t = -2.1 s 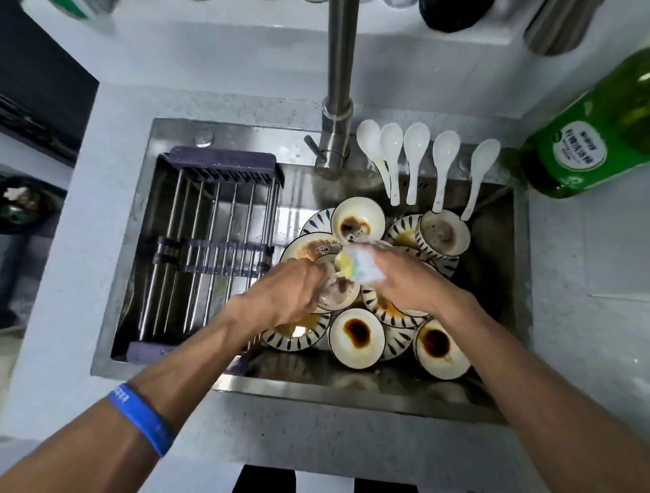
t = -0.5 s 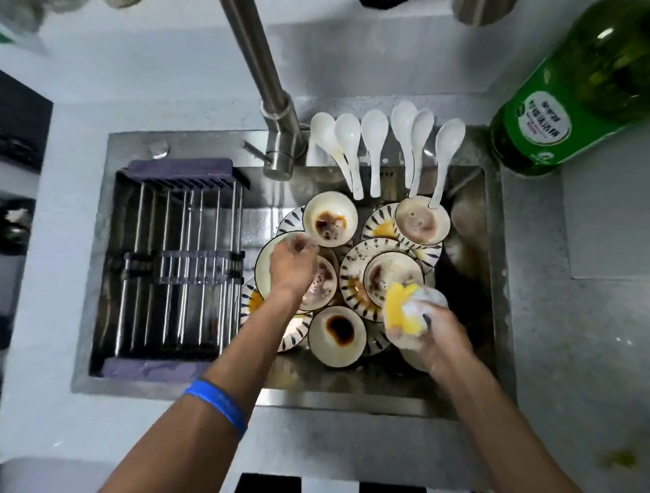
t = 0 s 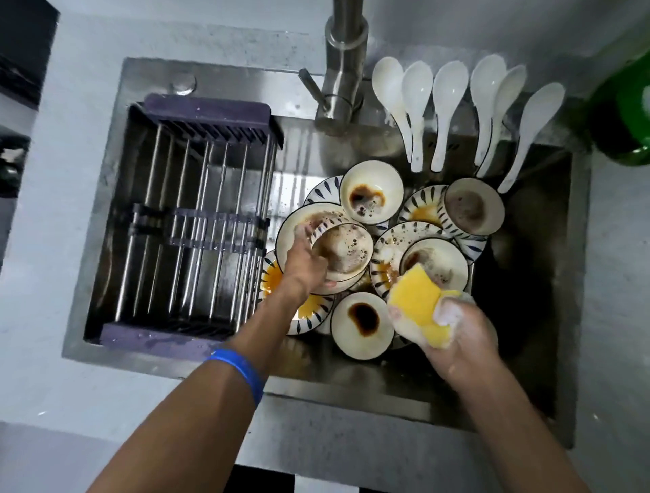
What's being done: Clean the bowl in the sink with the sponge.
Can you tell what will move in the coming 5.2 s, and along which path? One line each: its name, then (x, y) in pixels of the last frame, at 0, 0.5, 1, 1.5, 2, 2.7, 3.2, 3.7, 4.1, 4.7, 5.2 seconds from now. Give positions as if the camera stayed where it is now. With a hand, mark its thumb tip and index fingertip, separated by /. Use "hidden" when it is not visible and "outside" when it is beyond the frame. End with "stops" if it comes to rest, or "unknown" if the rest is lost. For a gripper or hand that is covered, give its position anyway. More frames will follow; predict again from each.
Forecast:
yellow and green sponge: (421, 303) (380, 294) (352, 235) (346, 251) (314, 268) (327, 290) (340, 281) (338, 281) (345, 269) (343, 242) (359, 183)
blue-striped bowl: (340, 251) (346, 244) (343, 235) (339, 221) (302, 239) (327, 255) (332, 248) (322, 279) (329, 249) (314, 216) (307, 205)
left hand: (326, 257)/(327, 231) (306, 252)/(313, 210) (319, 248)/(319, 209) (301, 211)/(312, 169) (270, 233)/(276, 185) (285, 242)/(312, 197) (296, 223)/(327, 192) (296, 234)/(325, 186) (309, 217)/(322, 180) (278, 182)/(339, 202) (345, 255)/(339, 227)
right hand: (426, 317)/(419, 291) (374, 285)/(382, 278) (353, 291)/(346, 257) (340, 286)/(324, 270) (293, 310)/(285, 249) (328, 338)/(315, 302) (337, 331)/(315, 293) (331, 338)/(313, 297) (341, 309)/(311, 274) (309, 284)/(313, 214) (363, 178)/(348, 155)

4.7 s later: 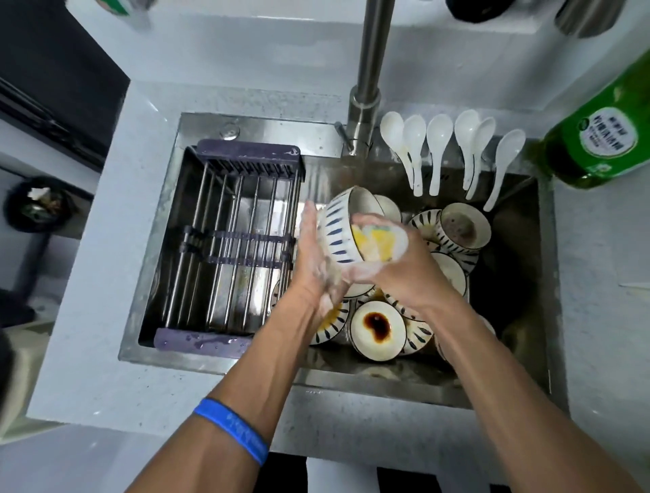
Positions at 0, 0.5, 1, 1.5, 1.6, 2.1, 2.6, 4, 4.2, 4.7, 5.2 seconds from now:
yellow and green sponge: (373, 243) (385, 199) (357, 192) (386, 196) (353, 205) (405, 221) (415, 209) (354, 253) (352, 230) (293, 231) (351, 253)
blue-striped bowl: (348, 226) (349, 214) (357, 217) (354, 217) (350, 211) (374, 218) (382, 212) (372, 195) (365, 234) (309, 223) (229, 209)
left hand: (320, 201)/(364, 217) (378, 250)/(369, 232) (379, 252)/(380, 236) (388, 259)/(378, 238) (383, 252)/(374, 229) (396, 261)/(385, 244) (405, 260)/(399, 236) (350, 218)/(357, 215) (342, 227)/(345, 191) (281, 228)/(290, 220) (210, 224)/(207, 215)
right hand: (348, 276)/(349, 223) (388, 195)/(377, 179) (373, 200)/(335, 172) (366, 199)/(353, 189) (365, 192)/(336, 171) (370, 202)/(360, 209) (386, 193)/(379, 198) (366, 272)/(334, 219) (363, 265)/(354, 224) (302, 242)/(293, 237) (353, 261)/(352, 236)

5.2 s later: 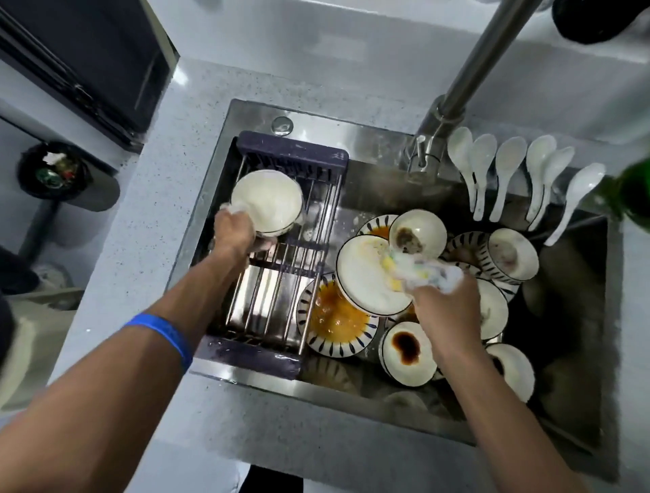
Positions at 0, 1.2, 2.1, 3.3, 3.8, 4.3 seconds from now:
yellow and green sponge: (408, 272) (461, 325) (421, 252) (432, 245) (423, 276) (409, 278)
white dark-rimmed bowl: (417, 235) (430, 245) (442, 246) (460, 254) (437, 256) (450, 242)
left hand: (245, 217)/(242, 205) (383, 255)/(419, 221) (408, 241)/(430, 212) (415, 232)/(414, 200) (400, 236)/(393, 206) (387, 236)/(402, 200)
right hand: (409, 281)/(413, 254) (459, 325)/(470, 304) (427, 278)/(415, 258) (400, 295)/(403, 247) (404, 322)/(404, 280) (397, 322)/(400, 264)

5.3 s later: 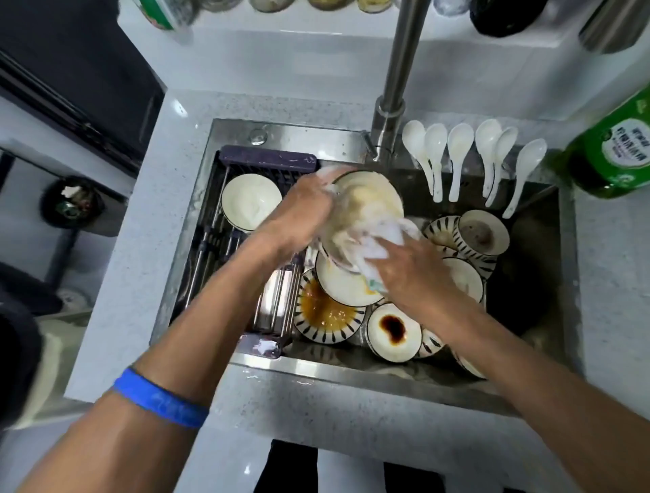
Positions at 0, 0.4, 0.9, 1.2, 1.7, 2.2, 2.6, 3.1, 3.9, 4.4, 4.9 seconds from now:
yellow and green sponge: (371, 249) (376, 254) (457, 238) (444, 196) (390, 201) (413, 143) (436, 155) (425, 175) (436, 239) (340, 213) (447, 290)
white dark-rimmed bowl: (360, 213) (383, 207) (396, 212) (391, 209) (390, 218) (390, 186) (417, 198) (401, 195) (389, 226) (286, 258) (252, 261)
left hand: (346, 205)/(371, 168) (362, 205)/(365, 159) (360, 172)/(391, 177) (427, 220)/(400, 203) (411, 222)/(409, 211) (420, 234)/(391, 208) (447, 218)/(426, 201) (435, 214)/(416, 199) (394, 246)/(376, 193) (265, 283)/(256, 256) (266, 284)/(255, 279)
right hand: (358, 293)/(355, 259) (379, 286)/(375, 249) (422, 200)/(395, 188) (436, 169)/(427, 155) (400, 174)/(384, 167) (408, 151)/(400, 138) (431, 159)/(419, 151) (430, 147)/(460, 122) (401, 242)/(406, 205) (321, 217)/(325, 199) (463, 279)/(464, 274)

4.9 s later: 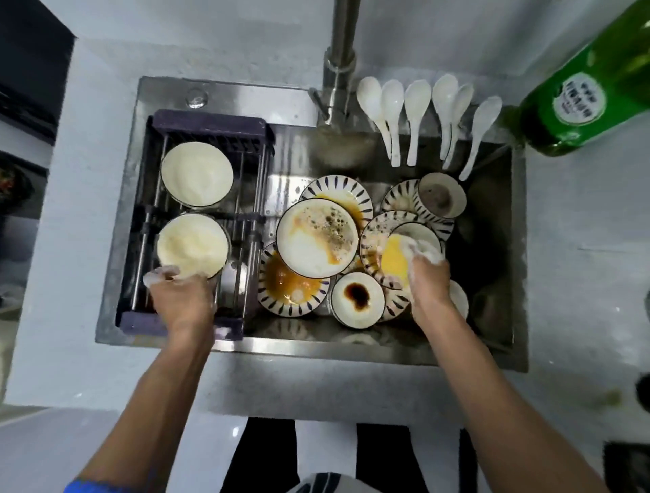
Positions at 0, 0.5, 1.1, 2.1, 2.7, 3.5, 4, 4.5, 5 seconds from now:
yellow and green sponge: (398, 258) (436, 275) (433, 254) (338, 214) (340, 205) (343, 229) (344, 226) (396, 212) (363, 161)
white dark-rimmed bowl: (418, 242) (428, 242) (412, 211) (344, 205) (350, 199) (350, 199) (343, 197) (339, 197) (320, 190)
left hand: (209, 271)/(196, 266) (391, 259)/(387, 244) (354, 239)/(382, 192) (329, 192)/(335, 174) (325, 184)/(328, 168) (327, 188)/(336, 163) (319, 179)/(325, 147) (298, 169)/(338, 193) (354, 212)/(333, 188)
right hand: (412, 246)/(414, 241) (440, 266)/(441, 254) (435, 259)/(436, 243) (341, 229)/(333, 219) (343, 214)/(339, 214) (352, 283)/(343, 257) (337, 256)/(327, 229) (328, 244)/(333, 203) (356, 157)/(352, 145)

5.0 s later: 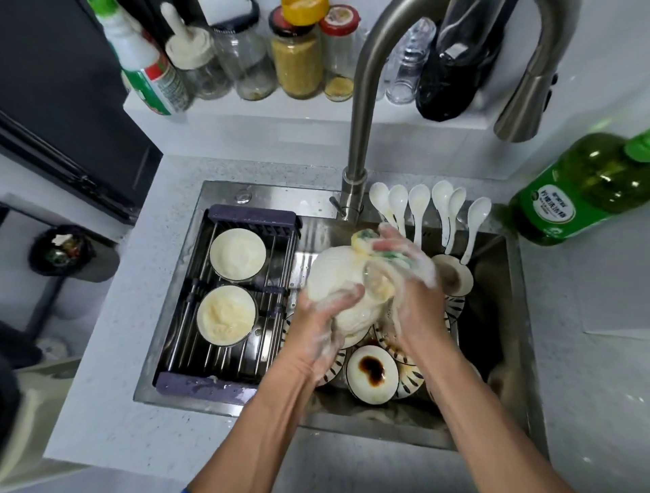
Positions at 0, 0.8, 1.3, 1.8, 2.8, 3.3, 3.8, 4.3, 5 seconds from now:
yellow and green sponge: (378, 259) (401, 251) (391, 247) (375, 268) (322, 307) (416, 339) (441, 363) (385, 320) (336, 292)
white dark-rimmed bowl: (345, 285) (377, 276) (374, 268) (378, 273) (252, 303) (225, 314) stops
white bowl with dark sauce stain: (372, 374) (372, 374) (372, 374) (372, 374) (372, 374) (372, 374) (372, 346) (355, 301) (339, 286)
left hand: (370, 299)/(355, 276) (390, 313)/(382, 289) (409, 320)/(385, 280) (387, 306)/(398, 300) (235, 337)/(228, 312) (329, 364)/(326, 362) (345, 352)/(350, 319) (335, 316)/(335, 272) (325, 275)/(329, 254)
right hand: (372, 256)/(369, 248) (372, 257)/(360, 252) (387, 239)/(376, 216) (374, 258)/(386, 227) (320, 307)/(322, 296) (423, 319)/(422, 321) (441, 343)/(442, 345) (382, 344)/(387, 332) (337, 302)/(336, 298)

